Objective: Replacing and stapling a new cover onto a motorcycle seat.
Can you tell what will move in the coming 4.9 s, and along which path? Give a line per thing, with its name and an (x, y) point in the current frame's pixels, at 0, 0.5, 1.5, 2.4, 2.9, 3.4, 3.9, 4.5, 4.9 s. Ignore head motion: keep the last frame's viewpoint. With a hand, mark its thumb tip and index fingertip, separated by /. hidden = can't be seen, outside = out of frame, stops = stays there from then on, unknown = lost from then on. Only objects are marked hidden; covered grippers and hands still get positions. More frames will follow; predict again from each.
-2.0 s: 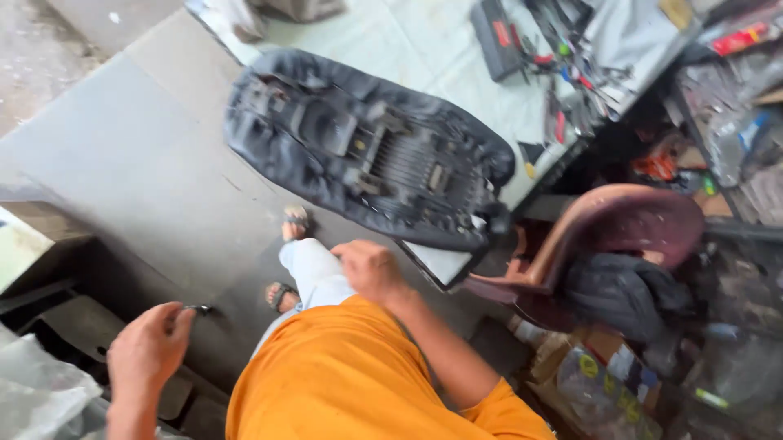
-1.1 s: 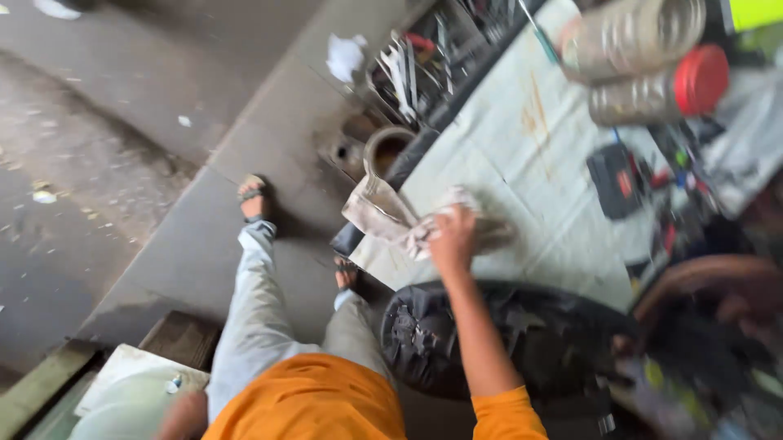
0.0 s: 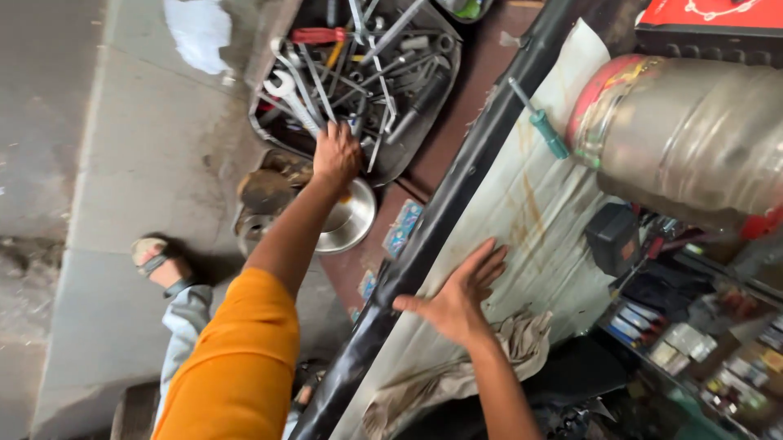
white and blue utility knife: hidden hidden (443, 411) outside outside outside outside outside outside
left hand: (354, 152)/(350, 146) (363, 116)/(356, 113) (391, 432)/(394, 438) outside outside outside outside outside outside
right hand: (399, 300)/(498, 243) (407, 304)/(506, 247) (445, 393)/(536, 308) outside outside outside outside outside outside

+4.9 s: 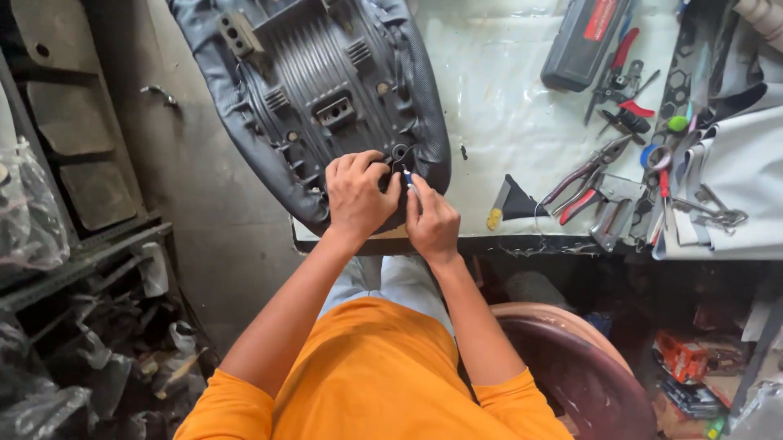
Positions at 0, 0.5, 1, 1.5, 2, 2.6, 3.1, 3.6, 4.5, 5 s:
white and blue utility knife: (411, 185) (402, 179) (406, 177) (413, 184) (409, 181) (411, 195) (411, 184) (413, 191) (414, 195) (411, 214)
left hand: (397, 175)/(389, 169) (393, 173)/(388, 170) (391, 172)/(388, 164) (394, 177)/(390, 172) (399, 181)/(394, 174) (405, 196)/(395, 171) (398, 191)/(397, 184) (398, 198)/(399, 187) (390, 204)/(387, 196) (378, 198)/(376, 198)
right hand: (411, 190)/(416, 173) (407, 188)/(404, 168) (412, 192)/(404, 169) (416, 193)/(418, 175) (414, 190)/(409, 173) (410, 205)/(411, 188) (414, 199)/(414, 179) (418, 203)/(423, 187) (418, 209)/(419, 194) (408, 224)/(412, 211)

